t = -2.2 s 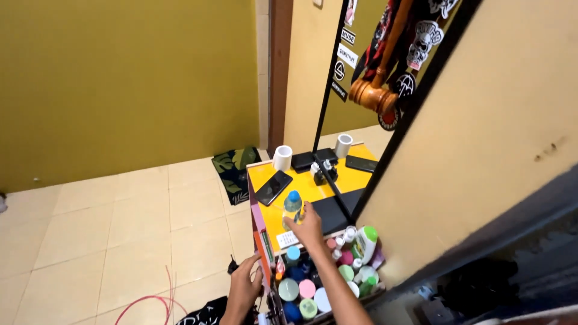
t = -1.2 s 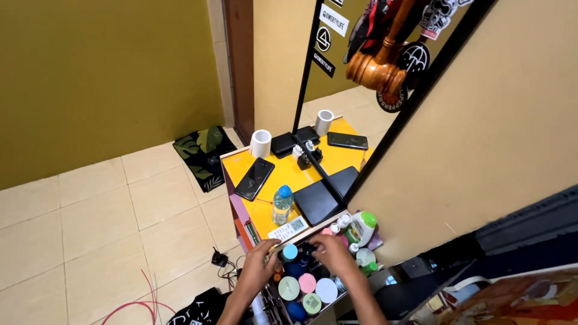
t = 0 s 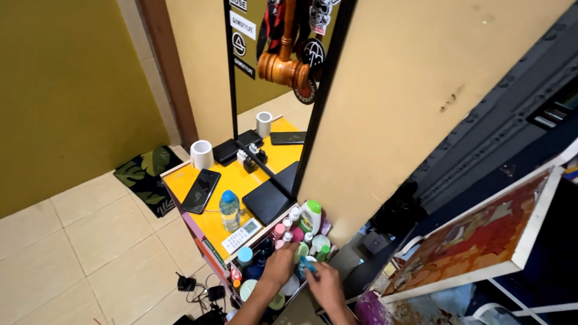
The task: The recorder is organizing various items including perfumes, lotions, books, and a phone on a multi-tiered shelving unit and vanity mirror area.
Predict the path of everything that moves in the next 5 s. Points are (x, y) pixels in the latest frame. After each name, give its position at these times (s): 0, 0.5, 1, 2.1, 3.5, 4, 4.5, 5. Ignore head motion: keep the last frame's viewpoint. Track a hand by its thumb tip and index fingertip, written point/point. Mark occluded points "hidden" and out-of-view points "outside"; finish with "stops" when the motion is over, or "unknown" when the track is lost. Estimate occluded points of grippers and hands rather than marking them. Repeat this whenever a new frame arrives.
teal perfume container with white lettering: (307, 265) (355, 249) (351, 270) outside outside outside outside outside
small light green bottle: hidden hidden (299, 243) outside outside outside outside outside
left hand: (289, 258)/(298, 244) (302, 235)/(311, 224) (291, 248)/(299, 241) outside outside outside outside outside
right hand: (307, 269)/(309, 264) (359, 250)/(359, 240) (353, 271)/(352, 265) outside outside outside outside outside

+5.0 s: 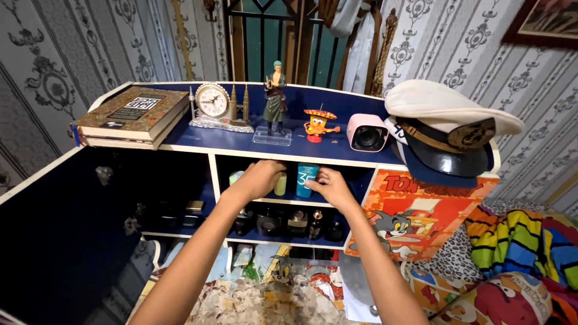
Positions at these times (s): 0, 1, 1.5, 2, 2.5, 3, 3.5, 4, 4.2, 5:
teal perfume container with white lettering: (306, 180) (229, 160) stops
small light green bottle: (281, 184) (270, 162) stops
left hand: (281, 175)/(284, 171) outside outside unknown
right hand: (306, 183)/(306, 173) outside/(123, 317) outside outside unknown

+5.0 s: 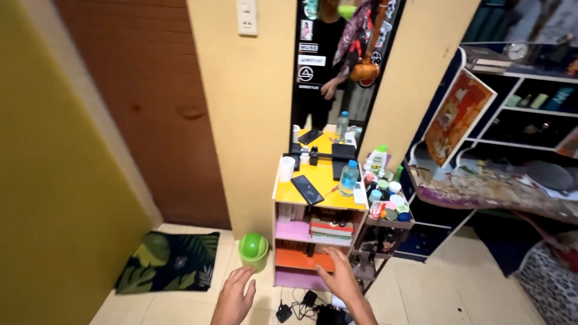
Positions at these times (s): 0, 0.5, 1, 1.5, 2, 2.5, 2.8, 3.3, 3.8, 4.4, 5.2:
clear water bottle with blue cap: (349, 178) (349, 178) (349, 178) (349, 178) (349, 178) (349, 178) (349, 178) (349, 178) (342, 186) (342, 178) (323, 161)
left hand: (254, 281)/(255, 269) (266, 221)/(269, 215) (275, 213)/(279, 206) (275, 215)/(280, 208) (274, 214)/(278, 207) (268, 219)/(273, 210) (270, 204)/(274, 198) (284, 188)/(286, 185) (298, 204)/(302, 195) (299, 200)/(302, 189) (300, 206)/(303, 193)
right hand: (318, 267)/(327, 248) (298, 213)/(309, 201) (295, 208)/(307, 195) (298, 206)/(310, 194) (295, 200)/(309, 196) (294, 190)/(310, 189) (295, 188)/(311, 187) (294, 189)/(309, 188) (331, 174)/(344, 163) (333, 168)/(346, 162) (315, 153)/(329, 150)

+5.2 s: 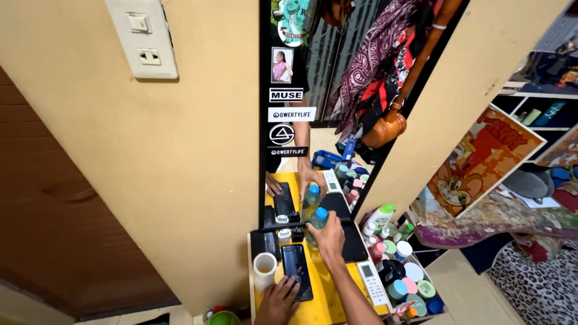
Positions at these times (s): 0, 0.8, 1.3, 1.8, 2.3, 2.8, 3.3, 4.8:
small thin screwdriver: hidden hidden (353, 273) (357, 275) (357, 275) (360, 286) stops
left hand: (298, 304)/(298, 284) (298, 302)/(298, 282) (300, 301)/(300, 281) (301, 299)/(301, 281) (301, 299)/(301, 281) (301, 298)/(301, 279) (301, 300)/(300, 282) outside
right hand: (308, 224)/(327, 216) (333, 274)/(347, 269) (353, 281)/(354, 280) (359, 283)/(359, 277) (356, 282)/(359, 281) (349, 290)/(353, 283) unknown

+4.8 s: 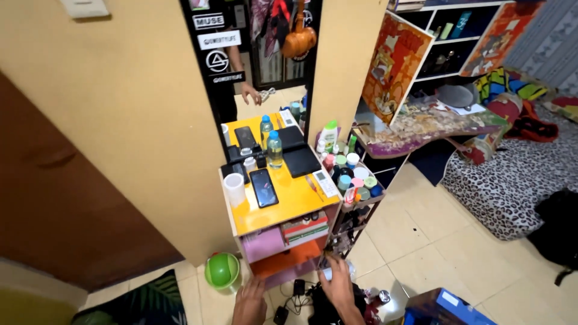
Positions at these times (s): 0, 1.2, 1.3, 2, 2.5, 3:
left hand: (261, 303)/(262, 279) (275, 239)/(274, 228) (275, 237)/(274, 226) (264, 241)/(262, 232) (262, 241)/(259, 232) (259, 243)/(258, 234)
right hand: (321, 273)/(328, 256) (310, 220)/(316, 207) (309, 217)/(315, 204) (295, 223)/(305, 208) (292, 227)/(301, 209) (305, 227)/(303, 219)

